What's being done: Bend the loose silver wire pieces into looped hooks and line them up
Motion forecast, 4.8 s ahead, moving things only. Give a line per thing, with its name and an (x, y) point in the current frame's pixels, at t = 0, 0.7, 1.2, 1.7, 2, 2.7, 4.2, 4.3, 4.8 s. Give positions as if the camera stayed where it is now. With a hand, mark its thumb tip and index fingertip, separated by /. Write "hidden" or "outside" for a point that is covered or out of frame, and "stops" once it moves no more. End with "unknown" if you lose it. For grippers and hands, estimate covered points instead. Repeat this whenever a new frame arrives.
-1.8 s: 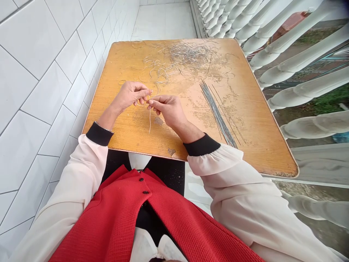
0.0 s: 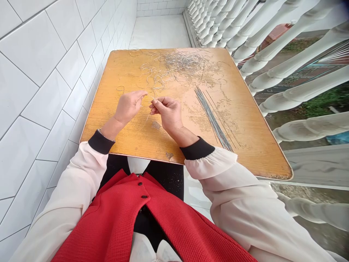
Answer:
thin silver wire piece: (151, 109) (152, 105) (154, 106) (153, 106) (151, 108) (152, 109) (143, 96) (143, 96) (120, 94)
left hand: (144, 97)/(148, 96) (144, 98)/(146, 97) (149, 99)/(149, 99) (145, 97)/(145, 103) (143, 95)/(144, 101) (143, 98)/(141, 104) (135, 84)/(135, 92) (135, 85)/(135, 93) (117, 84)/(115, 88)
right hand: (149, 97)/(153, 105) (151, 96)/(153, 100) (154, 94)/(155, 99) (151, 98)/(151, 104) (149, 99)/(151, 106) (153, 103)/(152, 108) (144, 117)/(143, 114) (143, 117)/(142, 115) (145, 110)/(147, 112)

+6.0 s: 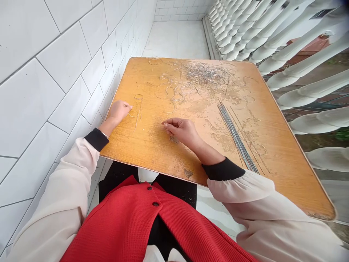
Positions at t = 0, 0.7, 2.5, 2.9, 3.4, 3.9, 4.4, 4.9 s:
thin silver wire piece: hidden hidden hidden (146, 121) (142, 131) (141, 133) stops
left hand: (132, 108)/(130, 113) (127, 104)/(129, 104) (130, 113)/(132, 115) (130, 107)/(133, 105) (134, 118)/(134, 108) (130, 118)/(131, 120) (139, 112)/(144, 113) (134, 119)/(138, 121)
right hand: (164, 125)/(161, 126) (150, 82)/(146, 81) unknown

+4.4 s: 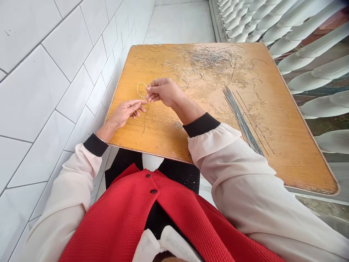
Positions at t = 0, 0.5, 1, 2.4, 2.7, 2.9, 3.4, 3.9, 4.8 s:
thin silver wire piece: (144, 95) (145, 96) (141, 99) (138, 95) (140, 98) (141, 101) (140, 97) stops
thin silver wire piece: (145, 122) (145, 122) (145, 122) (145, 122) (145, 122) (145, 122) (145, 122) (147, 121) (151, 119)
left hand: (141, 102)/(147, 103) (136, 110)/(141, 112) (141, 107)/(142, 113) (141, 105)/(142, 102) (139, 108)/(139, 103) (135, 107)/(135, 102) (128, 95)/(133, 91) (141, 101)/(140, 92) (136, 94)/(139, 91)
right hand: (145, 90)/(148, 90) (144, 86)/(148, 90) (140, 91)/(141, 94) (141, 92)/(143, 91) (141, 90)/(141, 92) (143, 89)/(141, 92) (149, 108)/(145, 105) (143, 139)/(140, 127) (154, 119)/(152, 124)

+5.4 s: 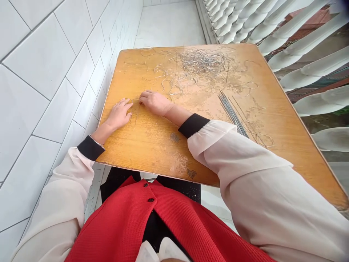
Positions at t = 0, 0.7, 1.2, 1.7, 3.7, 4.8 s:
curved silver wire piece: hidden hidden (175, 98) (229, 72) (200, 68) hidden
left hand: (129, 114)/(133, 105) (118, 91)/(126, 87) (153, 130)/(158, 130) (152, 120)/(156, 120) (154, 120)/(159, 117) (156, 120)/(159, 118)
right hand: (142, 103)/(138, 107) (166, 93)/(160, 96) (178, 98)/(172, 97) (230, 55)/(231, 52) (207, 66)/(202, 67) unknown

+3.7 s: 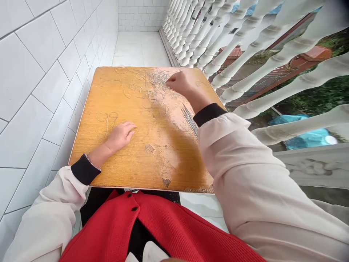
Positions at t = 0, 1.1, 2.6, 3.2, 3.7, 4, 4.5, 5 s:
curved silver wire piece: (165, 86) hidden (136, 112) (144, 120) (142, 123) (146, 123) (140, 116) (139, 117)
left hand: (132, 132)/(136, 129) (133, 132)/(137, 130) (126, 119)/(129, 120) (123, 129)/(123, 124) (137, 127)/(140, 130) (139, 130)/(143, 131) (124, 119)/(125, 121) (131, 114)/(131, 117)

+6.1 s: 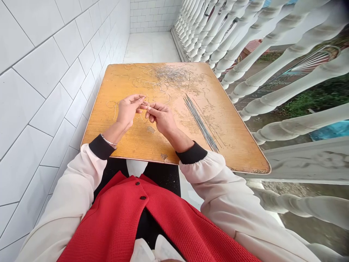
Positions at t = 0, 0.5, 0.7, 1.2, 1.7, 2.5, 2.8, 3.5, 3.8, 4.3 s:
curved silver wire piece: (147, 103) (146, 104) (144, 103) (140, 110) (147, 102) (147, 102) (147, 103) (146, 104) (144, 103) (138, 85)
left hand: (144, 97)/(145, 98) (145, 95)/(146, 100) (141, 97)/(143, 100) (141, 101)/(140, 108) (142, 103)/(142, 107) (143, 94)/(145, 96) (144, 95)/(146, 97) (146, 103)/(146, 107) (144, 101)/(144, 106) (143, 92)/(142, 97)

